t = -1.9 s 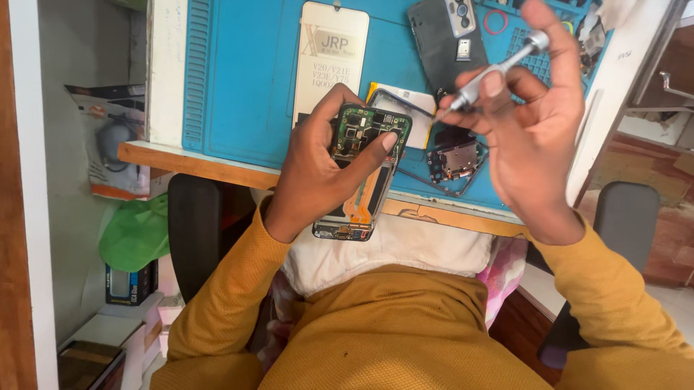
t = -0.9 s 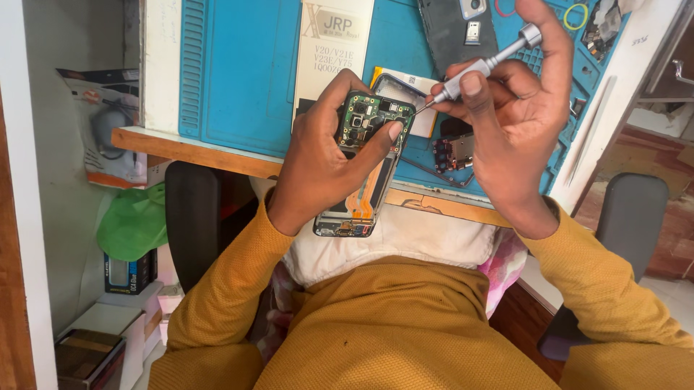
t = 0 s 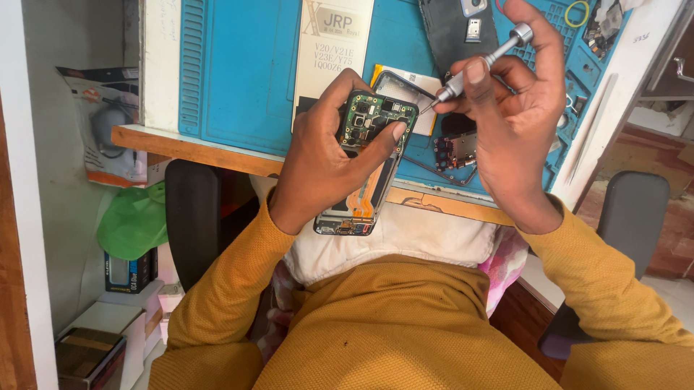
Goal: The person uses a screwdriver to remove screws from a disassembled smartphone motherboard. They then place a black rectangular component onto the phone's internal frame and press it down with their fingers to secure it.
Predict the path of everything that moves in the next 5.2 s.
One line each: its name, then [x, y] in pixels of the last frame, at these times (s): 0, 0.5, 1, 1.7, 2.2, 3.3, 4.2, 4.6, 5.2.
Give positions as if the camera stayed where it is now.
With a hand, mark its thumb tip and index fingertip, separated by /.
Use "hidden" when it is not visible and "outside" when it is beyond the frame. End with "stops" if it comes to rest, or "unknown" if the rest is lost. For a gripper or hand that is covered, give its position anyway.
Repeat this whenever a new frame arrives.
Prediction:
disassembled smartphone body: [365, 164] [377, 174] [371, 181] [444, 295] hidden hidden hidden hidden hidden
silver precision screwdriver: [477, 67] [544, 29] [553, 86] hidden hidden hidden hidden hidden hidden
left hand: [399, 131]/[375, 113] [434, 124]/[393, 97] [424, 126]/[390, 96] [576, 158]/[495, 93] unknown
right hand: [468, 72]/[507, 20] [532, 32]/outside [508, 107]/[650, 12] unknown

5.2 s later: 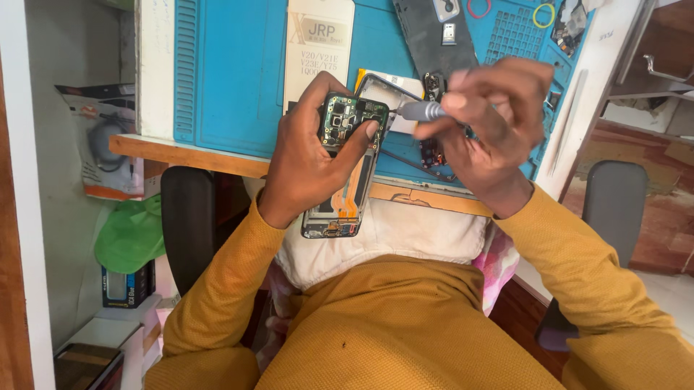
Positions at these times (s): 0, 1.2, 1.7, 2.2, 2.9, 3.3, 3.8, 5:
disassembled smartphone body: [345, 166] [344, 165] [346, 166] [338, 181] [327, 168] [334, 171] [351, 175] [375, 180]
silver precision screwdriver: [425, 110] [419, 110] [486, 69] [624, 51] [623, 48] [613, 47] [598, 52] [591, 55]
left hand: [377, 123]/[352, 108] [373, 122]/[350, 110] [372, 119]/[353, 110] [354, 121]/[339, 107] [308, 101]/[327, 105] [320, 103]/[339, 106] [309, 94]/[370, 107] [387, 158]/[361, 89]
right hand: [439, 103]/[451, 94] [424, 104]/[436, 85] [465, 88]/[552, 8] [597, 64]/[614, 38] [604, 54]/[629, 19] [595, 44]/[619, 23] [585, 30]/[610, 24] [595, 16]/[589, 43]

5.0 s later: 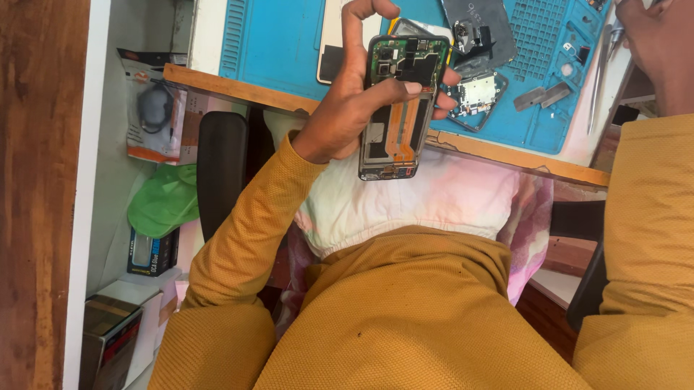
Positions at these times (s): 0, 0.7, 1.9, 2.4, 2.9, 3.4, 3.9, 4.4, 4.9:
disassembled smartphone body: [401, 108] [412, 110] [417, 107] [417, 106] [352, 62] [362, 66] [396, 101] stops
silver precision screwdriver: [616, 32] [617, 37] [622, 38] [631, 29] [655, 6] stops
metal motherboard cover with black flap: [475, 92] [475, 92] [475, 92] [475, 92] [475, 92] [485, 86] [483, 24] [423, 66] [417, 63]
left hand: [415, 86]/[395, 12] [426, 95]/[420, 39] [434, 91]/[421, 31] [436, 88]/[421, 29] [351, 12]/outside [366, 28]/outside [409, 77]/[398, 4] [379, 89]/[419, 6] [381, 28]/[428, 9]
right hand: outside/[614, 22] outside/[612, 14] [611, 1]/[614, 4] unknown

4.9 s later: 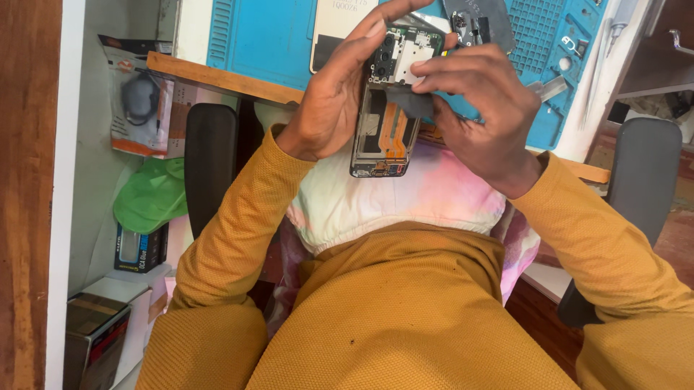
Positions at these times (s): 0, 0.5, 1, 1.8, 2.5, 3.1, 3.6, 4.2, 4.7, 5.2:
disassembled smartphone body: [391, 106] [389, 104] [384, 100] [338, 64] [405, 106] [354, 48] [350, 53] [404, 94] [385, 118] [376, 162]
metal motherboard cover with black flap: [407, 65] [404, 65] [572, 21] [473, 106] stops
small dark rectangular blade: [527, 95] [527, 95] [527, 95] [527, 95] [527, 95] [527, 100] [527, 102] [552, 95] [500, 69] [482, 83]
left hand: [370, 32]/[416, 12] [371, 33]/[411, 12] [351, 14]/[408, 4] outside [376, 30]/[417, 15] [319, 20]/outside [297, 16]/[353, 15] [419, 166]/outside [402, 221]/[429, 64] [440, 225]/[427, 122]
right hand: [425, 89]/[426, 83] [431, 88]/[421, 84] [570, 13]/[571, 1] [485, 87]/[491, 58] [422, 116]/[402, 100] [480, 84]/[478, 69] [534, 118]/[537, 82] [553, 77]/[569, 75] [513, 76]/[485, 77] [489, 90]/[484, 85]

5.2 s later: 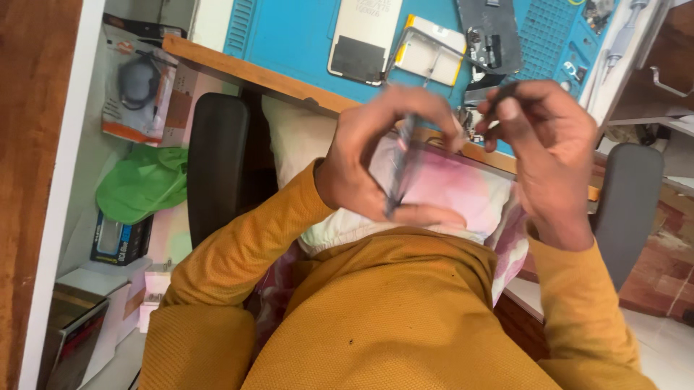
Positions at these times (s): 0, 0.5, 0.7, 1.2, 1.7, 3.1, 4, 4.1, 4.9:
disassembled smartphone body: [401, 163] [417, 121] [411, 114] [412, 111] [410, 109] [409, 113] stops
small dark rectangular blade: [502, 95] [403, 136] [400, 121] [394, 118] [392, 117] [387, 128] [398, 109] [399, 108] [392, 116]
left hand: [458, 229]/[459, 126] [440, 177]/[422, 90] [436, 171]/[418, 86] [433, 167]/[414, 88] [432, 165]/[412, 90] [430, 166]/[410, 96] [430, 176]/[416, 94] [431, 175]/[414, 96] [433, 170]/[412, 95]
right hand: [506, 102]/[499, 98] [413, 146]/[422, 129] [406, 131]/[414, 111] [398, 128]/[408, 107] [399, 129]/[410, 109] [389, 136]/[391, 116] [403, 120]/[409, 101] [403, 119]/[410, 99] [398, 132]/[403, 114]

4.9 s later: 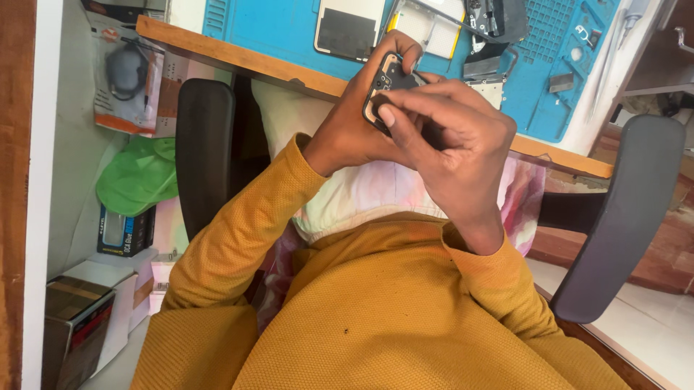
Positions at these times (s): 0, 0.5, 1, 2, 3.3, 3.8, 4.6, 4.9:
disassembled smartphone body: [403, 100] [403, 102] [386, 111] [385, 119] [371, 99] [365, 95] [356, 89] [367, 94]
small dark rectangular blade: [380, 102] [380, 115] [457, 42] [395, 38] [348, 84] [335, 121] [325, 143] [340, 159]
left hand: [430, 156]/[405, 77] [423, 167]/[403, 85] [358, 44]/[433, 10] [366, 33]/[434, 57] [339, 13]/[397, 30] [324, 9]/[385, 21] [318, 4]/[377, 22] [329, 4]/[394, 14]
right hand: [390, 118]/[394, 98] [389, 123]/[391, 103] [448, 64]/[460, 37] [397, 49]/[406, 30] [357, 95]/[360, 76] [343, 130]/[343, 113] [334, 156]/[335, 137] [355, 165]/[350, 148]

